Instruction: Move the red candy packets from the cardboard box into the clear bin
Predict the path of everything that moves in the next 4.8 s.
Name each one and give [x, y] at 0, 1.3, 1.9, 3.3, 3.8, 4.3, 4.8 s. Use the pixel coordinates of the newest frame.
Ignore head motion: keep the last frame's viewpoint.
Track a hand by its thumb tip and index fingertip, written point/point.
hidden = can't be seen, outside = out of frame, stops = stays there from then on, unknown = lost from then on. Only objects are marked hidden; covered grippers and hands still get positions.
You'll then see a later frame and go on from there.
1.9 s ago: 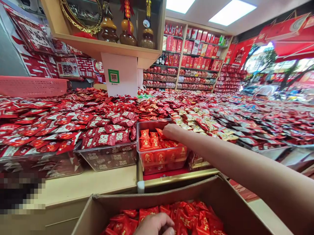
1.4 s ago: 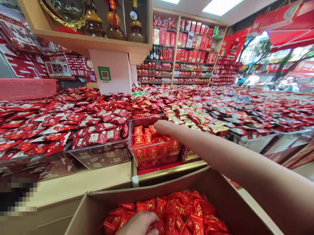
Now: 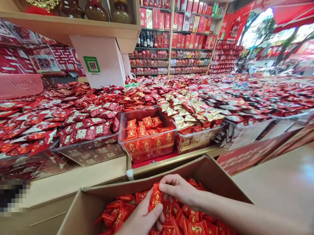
red candy packet: [156, 196] [148, 197] hidden hidden hidden hidden hidden
red candy packets: hidden hidden hidden hidden hidden [155, 222] [159, 198]
left hand: [163, 204]/[162, 191] [145, 184]/[153, 186] [138, 184]/[148, 191] unknown
right hand: [160, 187]/[159, 193] [158, 219]/[151, 215] [139, 120]/[138, 121] unknown

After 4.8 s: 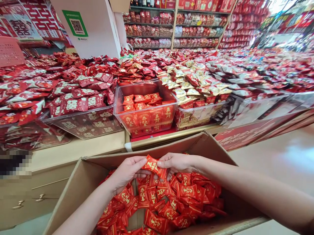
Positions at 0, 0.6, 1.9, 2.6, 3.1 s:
left hand: [148, 160]/[153, 160] [148, 173]/[149, 172] [152, 167]/[155, 157] unknown
right hand: [159, 166]/[156, 174] [171, 215]/[164, 209] [157, 149]/[155, 153] [151, 162]/[154, 161] [152, 156]/[154, 153]

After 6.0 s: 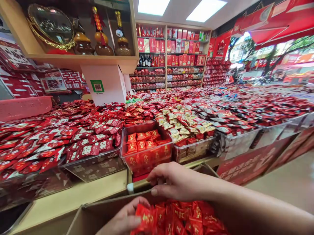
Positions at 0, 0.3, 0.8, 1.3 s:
red candy packet: [145, 219] [145, 199] [143, 201] [144, 192]
left hand: [143, 211]/[149, 201] [144, 192]/[146, 183] [134, 184]/[146, 185] [146, 195]/[136, 178]
right hand: [153, 191]/[146, 183] [153, 193]/[148, 194] [152, 194]/[148, 191] [155, 185]/[154, 185]

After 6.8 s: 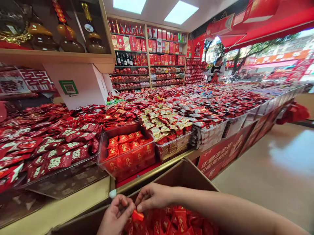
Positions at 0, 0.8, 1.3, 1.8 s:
red candy packet: [138, 215] [137, 211] [135, 213] [117, 215]
left hand: [135, 205]/[126, 208] [143, 218]/[145, 219] unknown
right hand: [138, 217]/[135, 210] [136, 192]/[139, 200] [136, 192]/[137, 202] outside/[122, 218]

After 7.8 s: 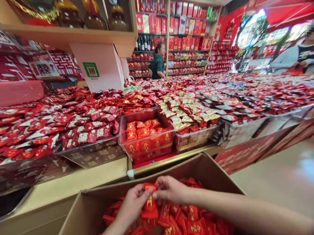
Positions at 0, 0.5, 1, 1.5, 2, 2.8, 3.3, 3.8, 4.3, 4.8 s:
red candy packet with gold characters: [150, 200] [152, 193] [149, 190] [152, 190] [153, 188] [150, 186] [146, 185] stops
left hand: [153, 191]/[156, 191] [154, 200]/[153, 178] unknown
right hand: [154, 201]/[156, 197] [156, 179]/[159, 186] [153, 182]/[155, 185] [154, 175]/[158, 182] [156, 167]/[159, 177] [153, 133]/[157, 137] [152, 137]/[154, 138] [157, 142]/[155, 139] [154, 137]/[156, 138] [154, 138]/[155, 138]

